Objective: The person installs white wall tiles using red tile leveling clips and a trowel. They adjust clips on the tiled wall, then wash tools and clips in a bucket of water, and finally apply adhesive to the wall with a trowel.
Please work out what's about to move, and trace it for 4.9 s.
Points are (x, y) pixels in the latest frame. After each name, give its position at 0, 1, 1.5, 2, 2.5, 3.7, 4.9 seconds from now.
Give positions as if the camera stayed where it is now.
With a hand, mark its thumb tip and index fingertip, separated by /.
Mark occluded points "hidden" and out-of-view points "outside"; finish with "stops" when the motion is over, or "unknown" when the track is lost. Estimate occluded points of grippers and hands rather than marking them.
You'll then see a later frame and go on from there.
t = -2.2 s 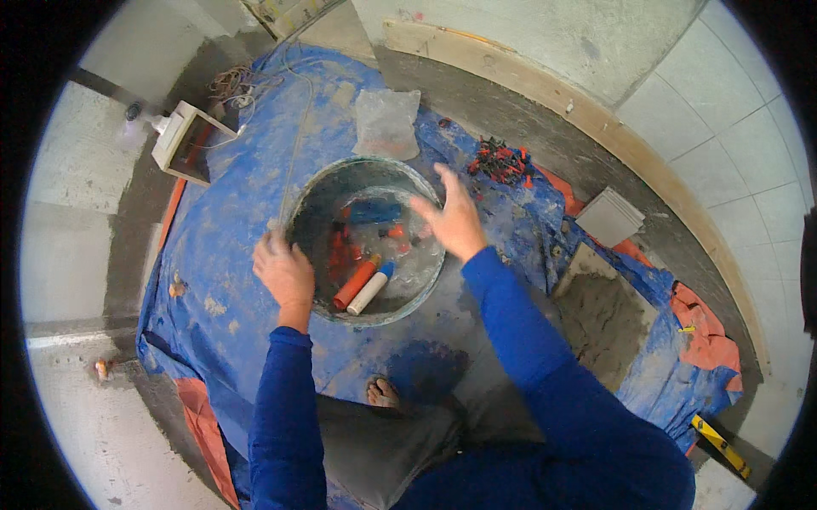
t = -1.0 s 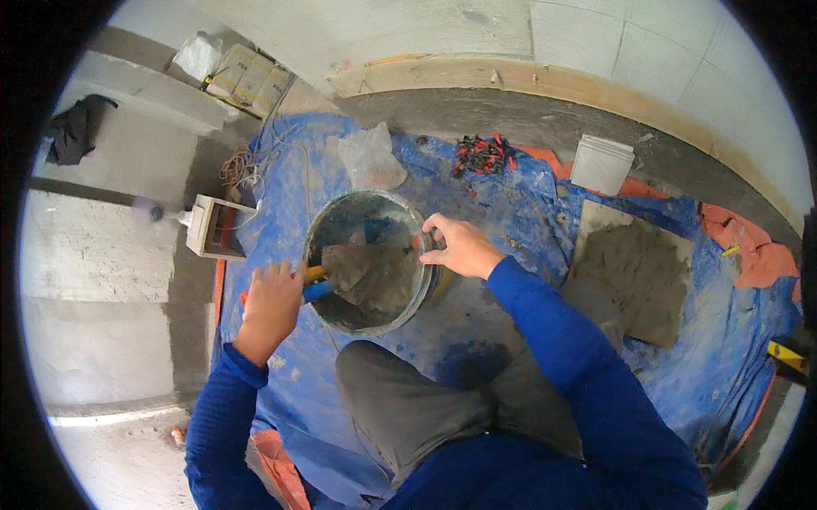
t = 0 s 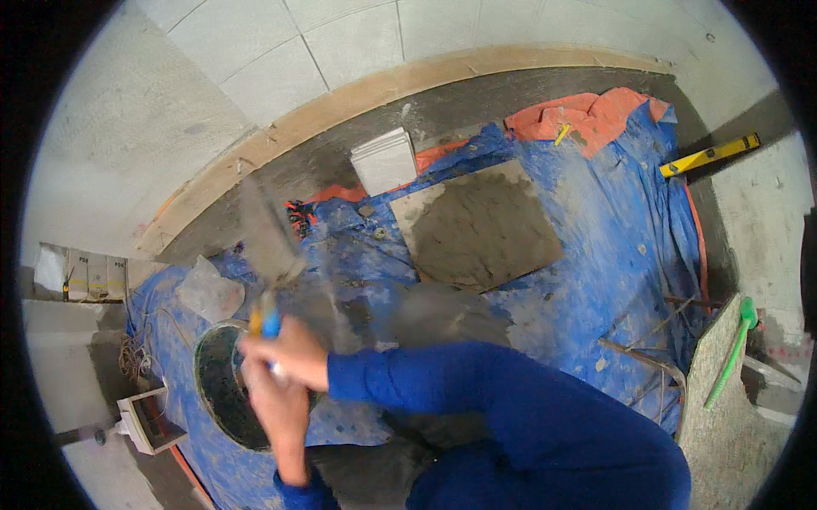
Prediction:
pair of trowels with red and blue-white handles: (266, 312) (385, 300) (393, 298) stops
blue sponge: (246, 353) (246, 353) (246, 353) (272, 365) (249, 389) (242, 312) hidden
left hand: (291, 369)/(258, 343) (312, 419)/(301, 407) (264, 359)/(244, 342) (278, 362)/(263, 346) (246, 376)/(240, 365) (210, 338)/(223, 308) (220, 412)/(226, 406)
right hand: (248, 349)/(258, 351) (363, 295)/(384, 281) (284, 356)/(267, 311) (284, 359)/(267, 313) (279, 365)/(263, 317) (260, 348)/(232, 286) (307, 397)/(300, 372)

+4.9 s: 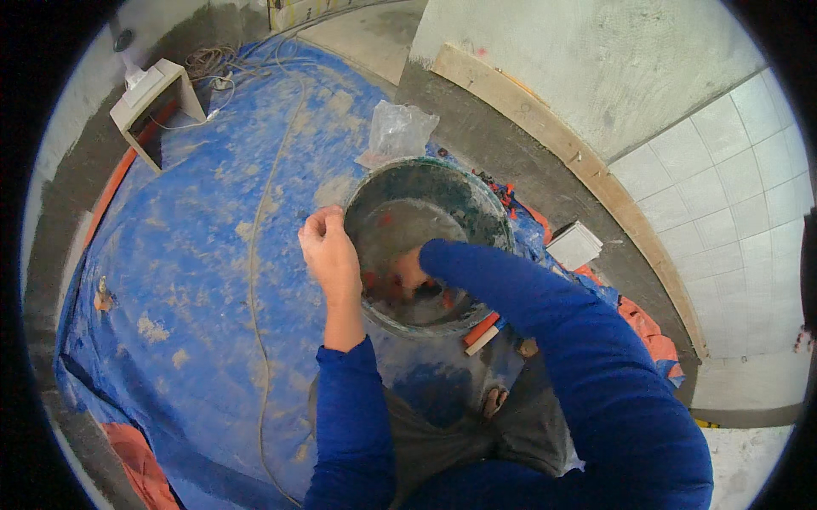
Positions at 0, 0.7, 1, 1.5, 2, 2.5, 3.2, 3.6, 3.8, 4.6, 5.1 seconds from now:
white paper cup with red print: hidden hidden hidden hidden (405, 262) (455, 221) (392, 251) (381, 265) (376, 271) (421, 224) (392, 222)
left hand: (333, 209)/(335, 213) (339, 217)/(341, 218) (339, 221)/(344, 221) (336, 217)/(338, 218) (332, 218)/(336, 219) (382, 215)/(362, 200) (355, 225)/(326, 193) (362, 218)/(346, 196) (357, 219)/(341, 199) (428, 251)/(399, 196) (383, 253)/(385, 196)
right hand: (402, 306)/(393, 279) (393, 306)/(396, 280) (393, 311)/(401, 300) (399, 294)/(402, 286) (414, 276)/(404, 242) (472, 195)/(455, 205) (391, 256)/(401, 239) (397, 275)/(376, 237) (394, 288)/(370, 246) (445, 246)/(420, 197) (432, 248)/(421, 187)

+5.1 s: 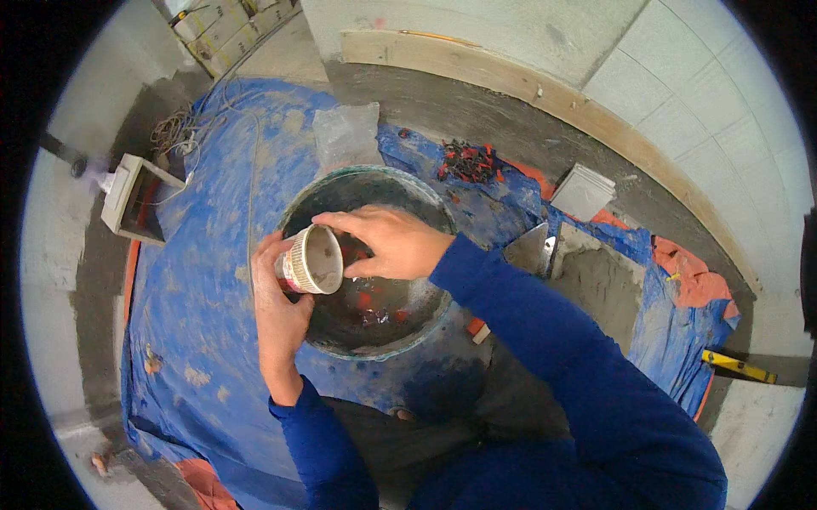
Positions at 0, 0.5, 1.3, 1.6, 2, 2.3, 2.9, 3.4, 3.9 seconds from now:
white paper cup with red print: (309, 260) (248, 290) hidden hidden hidden hidden hidden hidden hidden
handful of red and black tile leveling clips: hidden hidden (367, 314) (367, 314) (367, 314) (373, 324) (384, 288) (376, 309) (337, 284)
left hand: (314, 290)/(289, 241) (267, 303)/(233, 285) (369, 259)/(343, 236) (383, 250)/(357, 239) (401, 294)/(386, 311) (407, 309)/(392, 320) (412, 257)/(402, 270) (402, 278)/(404, 285) (344, 240)/(352, 245)
right hand: (354, 274)/(318, 218) (385, 204)/(380, 164) (398, 207)/(404, 169) (392, 205)/(399, 172) (388, 206)/(394, 180) (388, 208)/(395, 177) stops

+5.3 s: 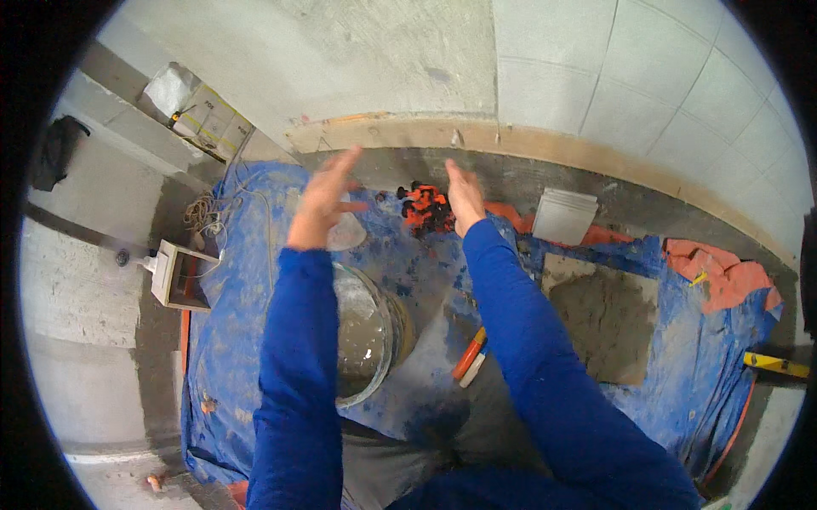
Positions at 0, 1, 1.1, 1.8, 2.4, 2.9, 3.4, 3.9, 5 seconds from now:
left hand: (352, 158)/(351, 164) (365, 330)/(360, 314) (365, 331)/(360, 316) (323, 330)/(320, 316) (325, 337)/(321, 335) (342, 376)/(341, 374) (219, 379)/(224, 352) (203, 385)/(205, 360) unknown
right hand: (439, 161)/(445, 170) (335, 316)/(336, 273) (335, 316)/(337, 274) (326, 320)/(315, 299) (328, 284)/(333, 276) (290, 269)/(297, 264) (363, 327)/(370, 313) (391, 337)/(399, 327) (396, 346)/(403, 338)

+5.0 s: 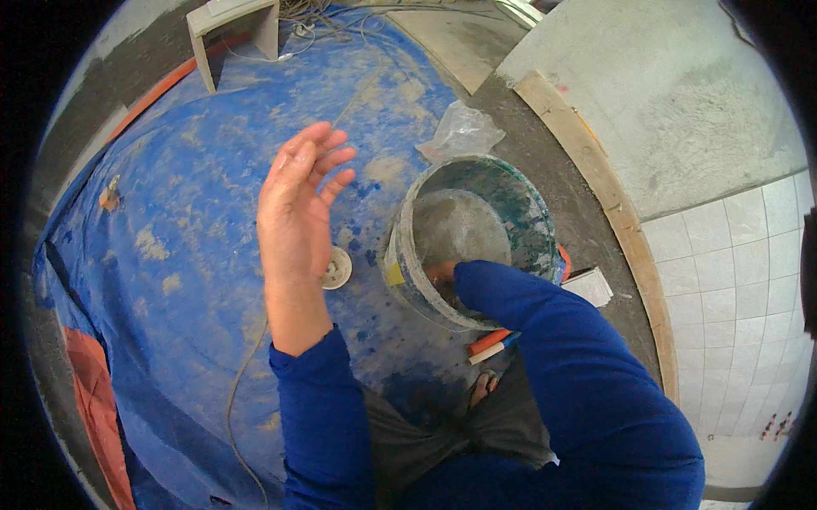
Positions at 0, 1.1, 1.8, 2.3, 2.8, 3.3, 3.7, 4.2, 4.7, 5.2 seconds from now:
handful of red and black tile leveling clips: hidden (430, 279) (451, 303) (465, 257) (502, 220) (539, 208) (564, 217) (549, 220) stops
right hand: (419, 291)/(421, 288) (416, 288)/(413, 298) (431, 302)/(433, 310) (452, 232)/(437, 257) (502, 191)/(477, 200) (544, 199)/(526, 190) (564, 205)/(564, 203) (423, 241)/(424, 203) (404, 251)/(406, 243) (414, 279)/(412, 277)

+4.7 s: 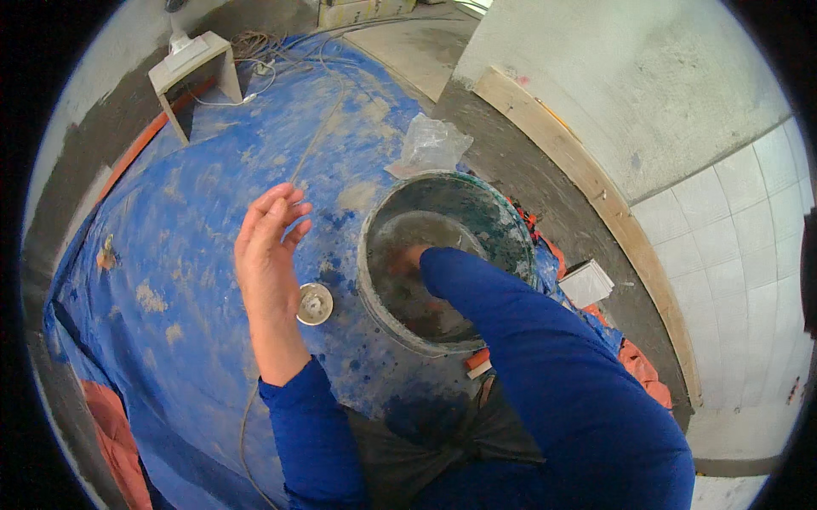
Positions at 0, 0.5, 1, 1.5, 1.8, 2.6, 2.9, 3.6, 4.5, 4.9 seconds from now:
handful of red and black tile leveling clips: hidden hidden hidden hidden hidden (429, 318) (427, 318) (471, 223) (535, 197) (533, 214)
left hand: (276, 200)/(285, 186) (264, 202)/(278, 188) (262, 204)/(275, 188) (268, 204)/(281, 191) (271, 203)/(284, 191) (276, 201)/(287, 189) (287, 195)/(296, 186) (314, 196)/(319, 189) (329, 195)/(329, 190) (318, 205)/(317, 197)
right hand: (391, 273)/(393, 265) (404, 300)/(404, 297) (402, 306)/(402, 304) (404, 309)/(403, 307) (401, 311)/(400, 309) (404, 322)/(405, 329) (407, 328)/(397, 323) (476, 208)/(440, 198) (532, 182)/(509, 172) (527, 185)/(530, 165)

